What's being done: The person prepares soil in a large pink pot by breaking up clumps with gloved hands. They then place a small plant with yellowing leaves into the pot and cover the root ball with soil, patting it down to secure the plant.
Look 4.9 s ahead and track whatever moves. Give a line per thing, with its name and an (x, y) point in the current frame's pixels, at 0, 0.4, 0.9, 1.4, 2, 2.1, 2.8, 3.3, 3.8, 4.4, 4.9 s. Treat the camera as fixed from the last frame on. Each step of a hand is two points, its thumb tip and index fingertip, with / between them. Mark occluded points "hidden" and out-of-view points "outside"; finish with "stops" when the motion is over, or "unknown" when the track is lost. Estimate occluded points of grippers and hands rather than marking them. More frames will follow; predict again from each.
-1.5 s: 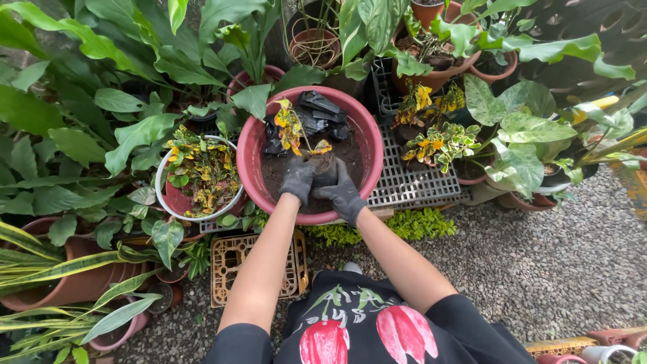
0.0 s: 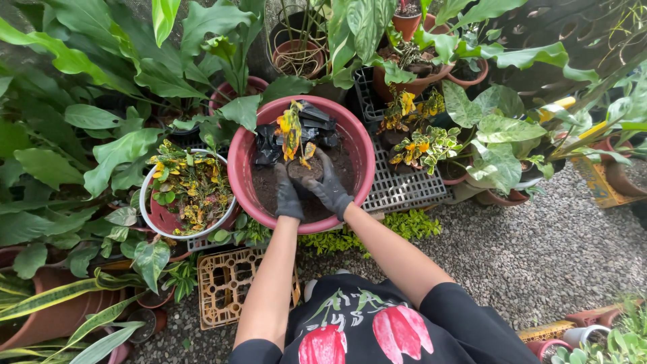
small yellow-leaved plant with root ball: (298, 149) (310, 144) (311, 130) (310, 134) (309, 148) (305, 141) (295, 156) (290, 159) (292, 157) (290, 163) (292, 158)
left hand: (279, 165)/(300, 159) (274, 161)/(294, 148) (262, 158)/(292, 147) (280, 168)/(303, 160) (275, 164)/(301, 152) (277, 159)/(300, 148) (280, 164)/(295, 169) (290, 169)/(290, 168) (298, 184)/(294, 174) (298, 176)/(289, 174) (292, 168)/(289, 172)
right hand: (304, 177)/(317, 150) (304, 184)/(322, 142) (301, 177)/(322, 129) (298, 178)/(330, 124) (294, 185)/(322, 137) (294, 187)/(323, 136) (293, 189)/(312, 144) (308, 169)/(303, 167) (311, 179)/(304, 170) (306, 177)/(305, 174) (305, 166)/(305, 166)

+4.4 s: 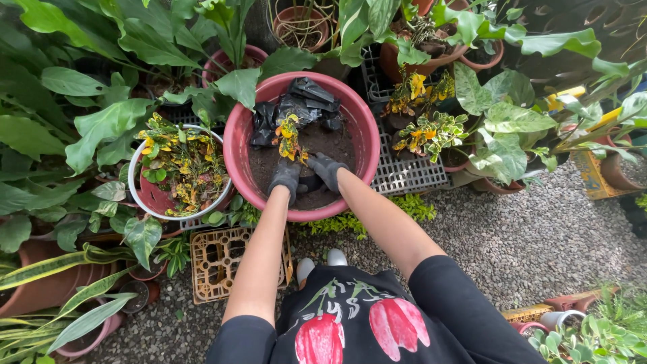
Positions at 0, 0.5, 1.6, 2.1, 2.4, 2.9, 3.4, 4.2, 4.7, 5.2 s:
small yellow-leaved plant with root ball: (291, 147) (293, 141) (295, 143) (299, 142) (300, 141) (303, 140) (302, 151) (310, 148) (309, 145) (303, 147)
left hand: (299, 162)/(289, 158) (293, 152)/(289, 156) (297, 153)/(295, 155) (301, 179)/(300, 166) (303, 183)/(302, 163) (301, 183)/(297, 165) (307, 166)/(302, 169) (310, 164)/(301, 168) (321, 168)/(304, 175) (301, 174)/(297, 166)
right hand: (307, 162)/(305, 158) (307, 151)/(306, 151) (316, 160)/(309, 160) (306, 162)/(314, 150) (309, 164)/(315, 151) (319, 154)/(314, 153) (315, 165)/(310, 163) (322, 163)/(332, 167) (326, 166)/(331, 182) (320, 166)/(324, 175)

